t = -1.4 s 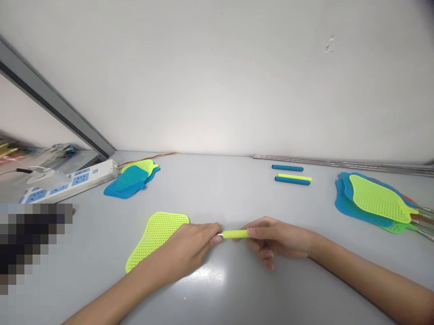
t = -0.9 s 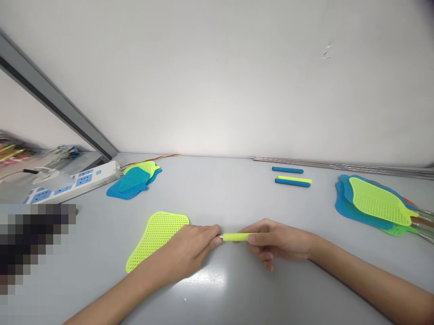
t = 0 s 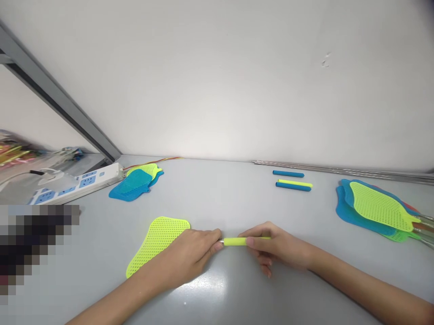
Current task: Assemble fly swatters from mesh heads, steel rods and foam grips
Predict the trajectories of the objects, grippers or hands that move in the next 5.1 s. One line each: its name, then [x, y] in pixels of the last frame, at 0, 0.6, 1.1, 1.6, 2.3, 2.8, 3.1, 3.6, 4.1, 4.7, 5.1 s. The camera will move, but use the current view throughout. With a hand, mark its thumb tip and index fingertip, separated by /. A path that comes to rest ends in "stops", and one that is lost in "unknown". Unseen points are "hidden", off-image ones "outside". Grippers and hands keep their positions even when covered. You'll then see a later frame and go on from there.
lime green fly swatter with steel rod and foam grip: [182, 229] [182, 229] [181, 230] [182, 229] [182, 230] [182, 229] [182, 229] [180, 238] [180, 238] [180, 237] [180, 231]
right hand: [249, 243]/[249, 258] [249, 241]/[252, 254] [250, 239]/[256, 251] [251, 239]/[257, 251] [250, 239]/[256, 252] [250, 242]/[246, 252] [249, 247]/[235, 250] [250, 249]/[238, 256] [250, 248]/[239, 256] [249, 247]/[234, 250] [249, 242]/[247, 254]

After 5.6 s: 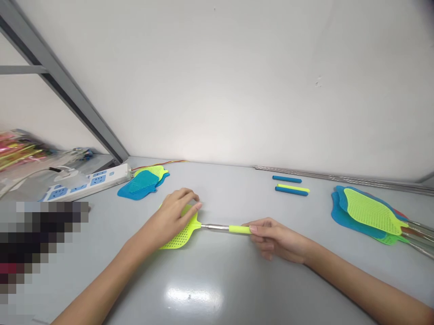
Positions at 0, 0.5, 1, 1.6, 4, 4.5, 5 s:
lime green fly swatter with steel rod and foam grip: [194, 225] [195, 219] [195, 218] [199, 219] [390, 231] stops
blue mesh swatter head: [140, 184] [140, 184] [140, 184] [140, 184] [137, 185] [151, 180] [187, 185]
left hand: [200, 204]/[202, 205] [184, 190]/[179, 196] [186, 190]/[180, 198] [187, 192]/[182, 198] [182, 190]/[180, 184] [183, 192]/[178, 187] [205, 205]/[209, 198]
right hand: [252, 230]/[259, 241] [254, 229]/[246, 234] [253, 230]/[241, 229] [257, 226]/[248, 225] unknown

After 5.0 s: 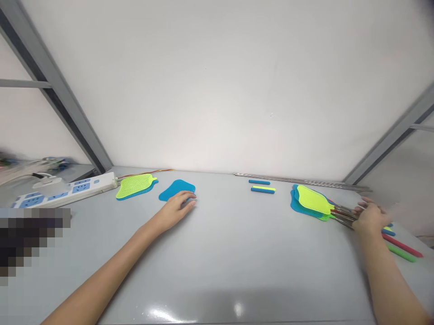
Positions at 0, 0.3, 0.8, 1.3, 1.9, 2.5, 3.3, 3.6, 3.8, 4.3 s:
blue mesh swatter head: [176, 190] [189, 197] stops
left hand: [195, 202]/[197, 198] [203, 208]/[209, 207] [201, 205]/[207, 203] [201, 211]/[207, 204] [200, 210]/[205, 201] stops
right hand: [366, 206]/[364, 199] [363, 198]/[357, 198] [335, 194]/[334, 191] [297, 177]/[294, 176] [277, 174]/[275, 175] [276, 174]/[274, 176] [276, 183]/[275, 181] [275, 183]/[274, 181] [275, 181]/[275, 180] [278, 174]/[276, 174]

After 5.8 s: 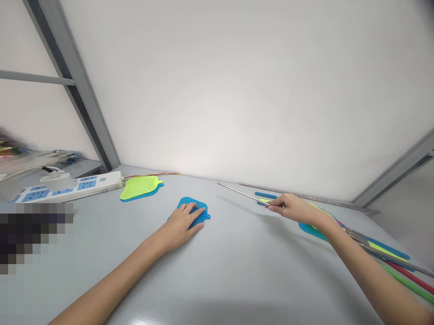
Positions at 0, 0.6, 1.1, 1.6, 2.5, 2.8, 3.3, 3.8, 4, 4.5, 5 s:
blue mesh swatter head: [191, 209] [185, 210] [180, 209] [157, 205] [150, 212] stops
steel rod: [298, 218] [291, 226] [288, 230] [279, 230] [266, 232] [266, 232] [268, 234] [270, 238] [272, 240] [276, 243] [275, 250]
left hand: [204, 223]/[208, 211] [200, 221]/[206, 210] [197, 218]/[202, 209] [186, 210]/[181, 202] [203, 214]/[200, 194] [205, 215]/[204, 193] [201, 213]/[202, 219] [205, 220]/[200, 230] [207, 227]/[202, 237] [207, 234]/[206, 245] [212, 242]/[210, 252]
right hand: [269, 208]/[278, 218] [262, 216]/[276, 219] [259, 218]/[273, 222] [252, 219]/[259, 228] [244, 220]/[246, 233] [244, 221]/[245, 234] [247, 226]/[246, 241] [249, 232]/[255, 249] [251, 236]/[259, 251] [255, 241]/[265, 256] [250, 249]/[259, 262]

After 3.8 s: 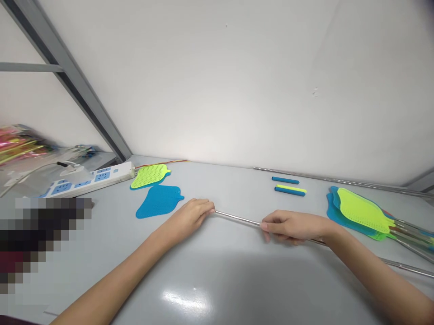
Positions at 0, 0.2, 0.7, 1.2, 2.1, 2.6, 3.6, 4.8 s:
steel rod: [290, 233] [292, 235] [297, 238] [296, 245] [295, 250] [297, 252] [293, 250] [293, 252]
left hand: [213, 210]/[209, 220] [216, 217]/[212, 228] [217, 224]/[217, 235] [223, 233]/[221, 243] [229, 231]/[217, 239] [231, 232]/[217, 242] [235, 242]/[223, 251] [237, 236]/[222, 246]
right hand: [264, 226]/[271, 243] [267, 230]/[276, 246] [271, 236]/[283, 251] [265, 243]/[276, 257] [256, 239]/[257, 255] [256, 241]/[260, 258] [257, 247]/[259, 261] [250, 241]/[256, 259]

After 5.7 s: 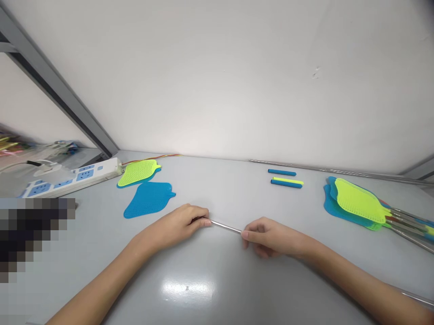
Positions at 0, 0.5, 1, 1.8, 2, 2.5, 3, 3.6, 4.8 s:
left hand: [213, 219]/[200, 232] [215, 218]/[200, 231] [214, 220]/[202, 231] [216, 224]/[202, 234] [215, 224]/[202, 236] [217, 226]/[206, 238] [218, 226]/[204, 238] [226, 232]/[210, 243] [219, 226]/[204, 237]

